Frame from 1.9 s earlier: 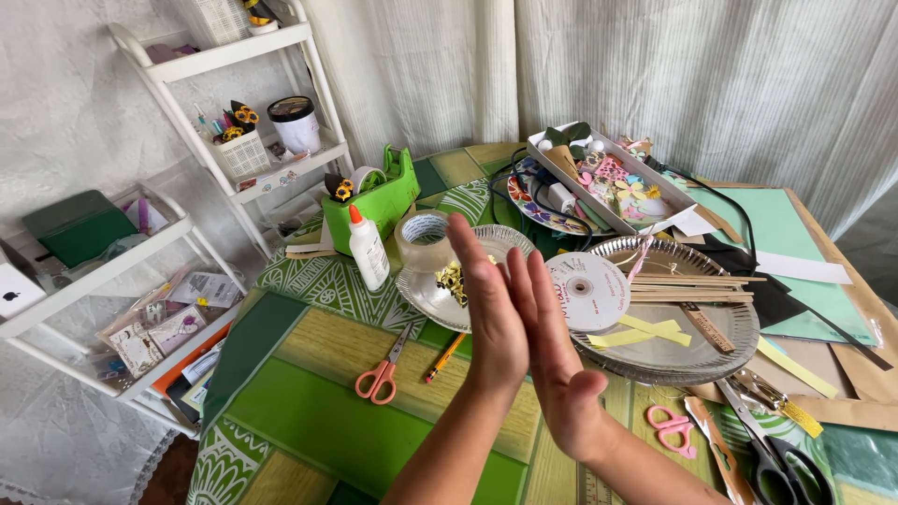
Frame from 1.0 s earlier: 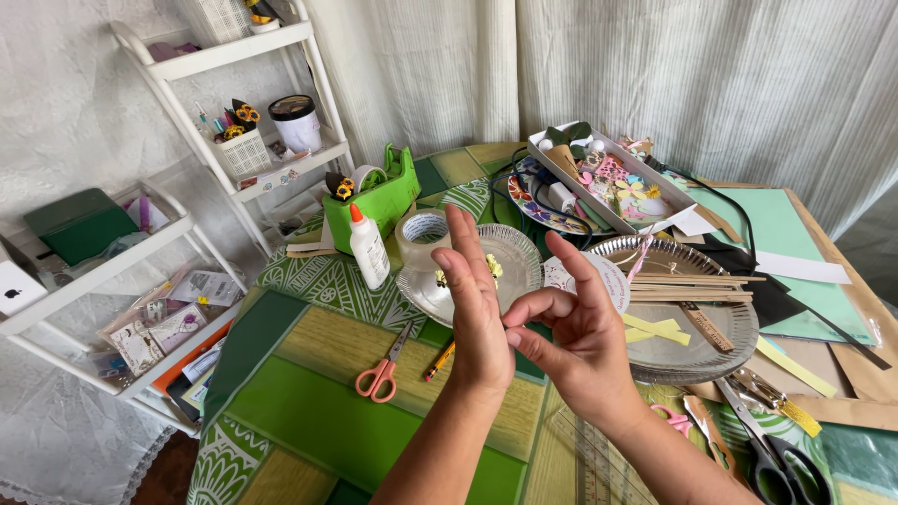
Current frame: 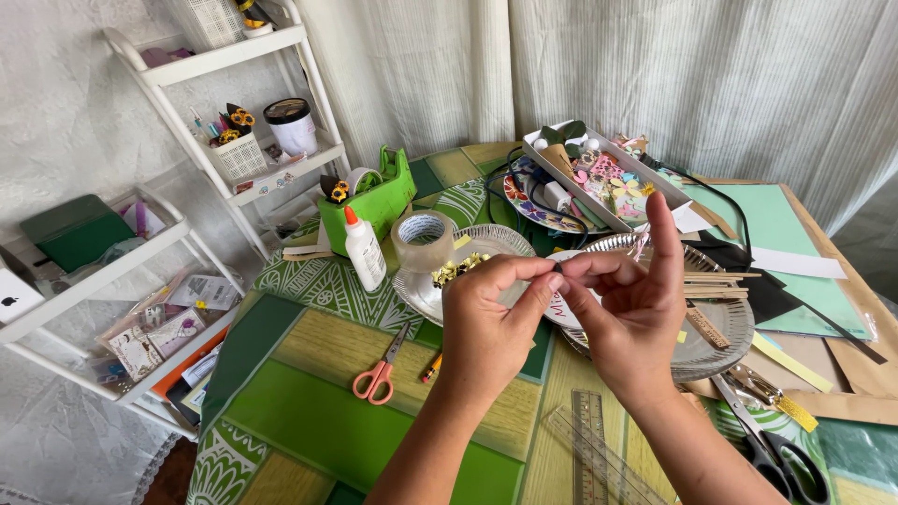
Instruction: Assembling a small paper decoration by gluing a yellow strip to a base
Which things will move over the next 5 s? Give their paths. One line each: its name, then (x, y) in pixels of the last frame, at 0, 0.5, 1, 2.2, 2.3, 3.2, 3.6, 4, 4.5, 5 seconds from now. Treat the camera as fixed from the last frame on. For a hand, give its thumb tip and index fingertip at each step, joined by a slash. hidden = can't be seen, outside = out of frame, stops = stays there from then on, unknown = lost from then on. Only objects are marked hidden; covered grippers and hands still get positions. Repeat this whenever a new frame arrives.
small black paper roll: (556, 269) (664, 320) hidden hidden hidden (559, 272) hidden hidden hidden hidden
left hand: (552, 274)/(555, 267) (680, 341)/(663, 314) (732, 423)/(639, 277) (409, 270)/(418, 212) (407, 269)/(411, 212) (560, 279)/(559, 272) (638, 328)/(636, 328) (716, 387)/(627, 283) (516, 278)/(486, 234) (370, 265)/(370, 222)
right hand: (553, 284)/(661, 200) (785, 264)/(661, 176) (801, 322)/(670, 177) (500, 348)/(532, 269) (497, 347)/(535, 270) (562, 292)/(643, 223) (722, 254)/(601, 194) (742, 261)/(610, 199) (604, 322)/(514, 264) (545, 374)/(466, 295)

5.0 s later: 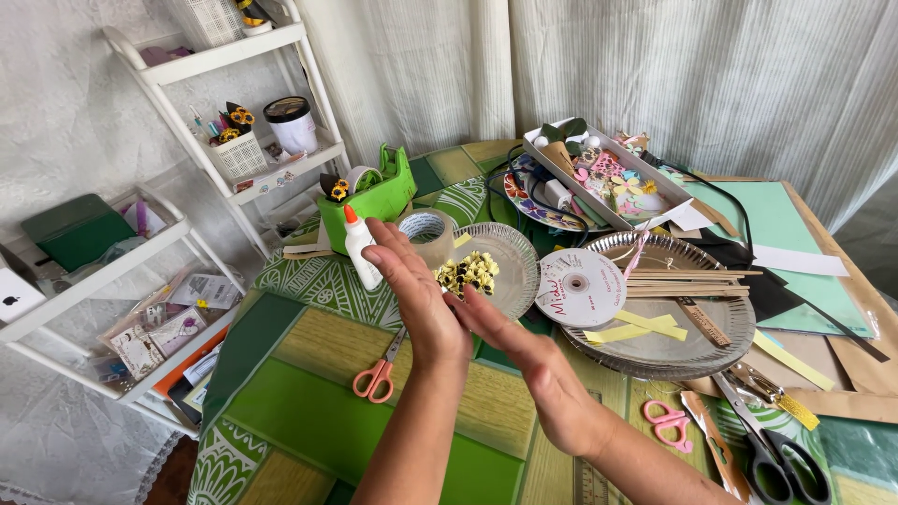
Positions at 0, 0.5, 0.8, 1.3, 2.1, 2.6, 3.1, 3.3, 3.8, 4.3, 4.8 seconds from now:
small black paper roll: hidden hidden (496, 323) (555, 273) (553, 276) (542, 279) (537, 284) (543, 293) (545, 295) (553, 297) (538, 286)
left hand: (370, 262)/(371, 220) (401, 250)/(407, 219) (436, 236)/(442, 207) (549, 289)/(555, 281) (556, 295)/(547, 283) (545, 290)/(527, 257) (540, 294)/(523, 254) (536, 300)/(527, 255) (529, 301)/(528, 250) (555, 304)/(537, 242) (556, 299)/(523, 232)
right hand: (544, 369)/(466, 293) (486, 348)/(507, 277) (505, 332)/(521, 260) (558, 287)/(598, 215) (552, 292)/(604, 222) (545, 295)/(547, 279) (541, 305)/(540, 286) (543, 308)/(545, 287) (543, 310)/(550, 283) (550, 320)/(563, 287) (543, 308)/(549, 279)

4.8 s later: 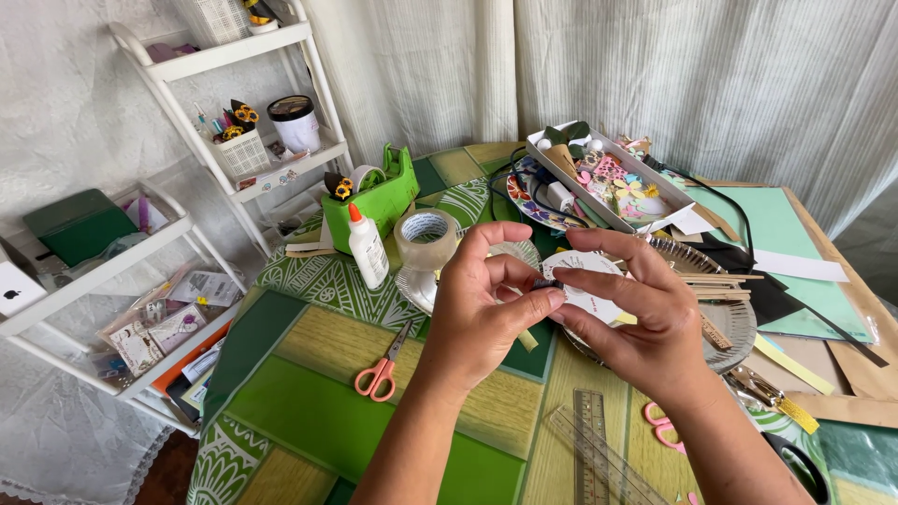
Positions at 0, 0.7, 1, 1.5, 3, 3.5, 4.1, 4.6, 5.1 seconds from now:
small black paper roll: (546, 285) (553, 283) (551, 286) (550, 291) (509, 311) (508, 321) (498, 342) (492, 353) (518, 363)
white glue bottle with orange cap: (368, 250) (368, 250) (368, 250) (368, 250) (368, 250) (379, 240) (417, 327) (402, 359) (446, 378)
left hand: (563, 298)/(531, 231) (530, 278)/(524, 231) (562, 295)/(541, 231) (555, 296)/(531, 234) (336, 248)/(391, 252) (361, 246)/(380, 251) (461, 330)/(432, 299) (441, 330)/(418, 309) (481, 335)/(459, 322)
right hand: (551, 306)/(557, 278) (557, 301)/(565, 271) (550, 309)/(559, 276) (550, 311)/(556, 279) (524, 313)/(521, 311) (521, 320)/(519, 317) (508, 340)/(508, 339) (503, 346)/(500, 345) (530, 357)/(527, 355)

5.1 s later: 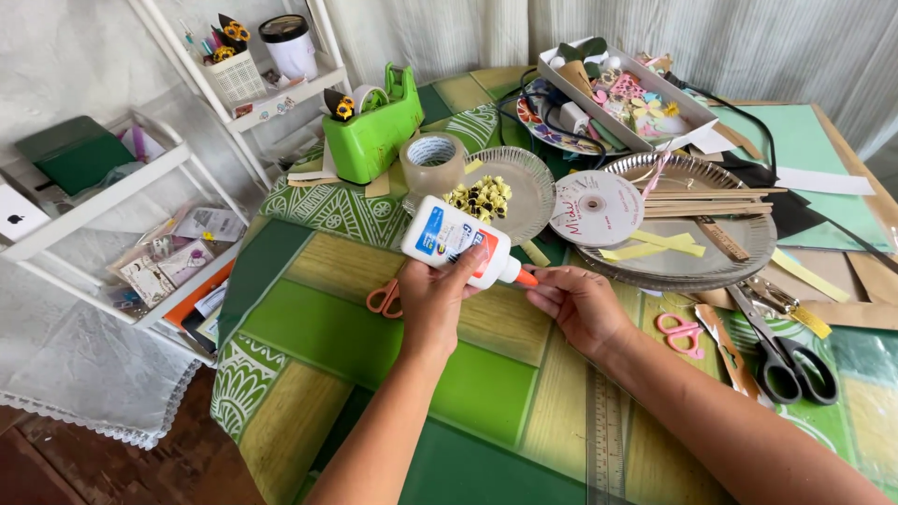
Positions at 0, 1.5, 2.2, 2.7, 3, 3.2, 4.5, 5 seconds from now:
white glue bottle with orange cap: (460, 244) (470, 246) (471, 246) (466, 242) (404, 233) (382, 205) (377, 184) (379, 185)
left hand: (491, 241)/(467, 234) (502, 256)/(479, 241) (502, 259)/(480, 245) (495, 256)/(469, 237) (408, 217)/(315, 216) (359, 190)/(366, 196) (354, 182)/(390, 196) (356, 182)/(397, 205)

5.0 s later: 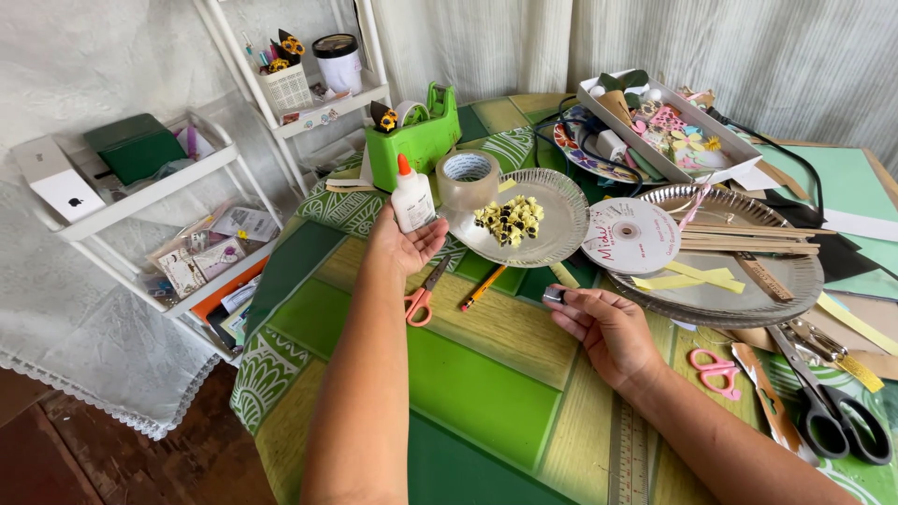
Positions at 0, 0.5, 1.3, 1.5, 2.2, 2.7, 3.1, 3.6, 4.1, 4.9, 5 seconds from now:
small black paper roll: (554, 293) (553, 295) (570, 285) (579, 282) (581, 284) (569, 293) stops
left hand: (390, 193)/(427, 218) (387, 191)/(400, 215) (463, 219)/(466, 219) (571, 309)/(561, 292) (586, 297)/(583, 290) (564, 304)/(568, 298) (565, 304)/(568, 302) (564, 300)/(567, 298) (569, 305)/(570, 294) (562, 299)/(565, 292) (562, 299)/(565, 293)
right hand: (568, 296)/(567, 294) (566, 298)/(565, 294) (584, 292)/(579, 287) (591, 289)/(585, 282) (591, 290)/(583, 285) (581, 299)/(572, 291) (579, 298)/(572, 292) stops

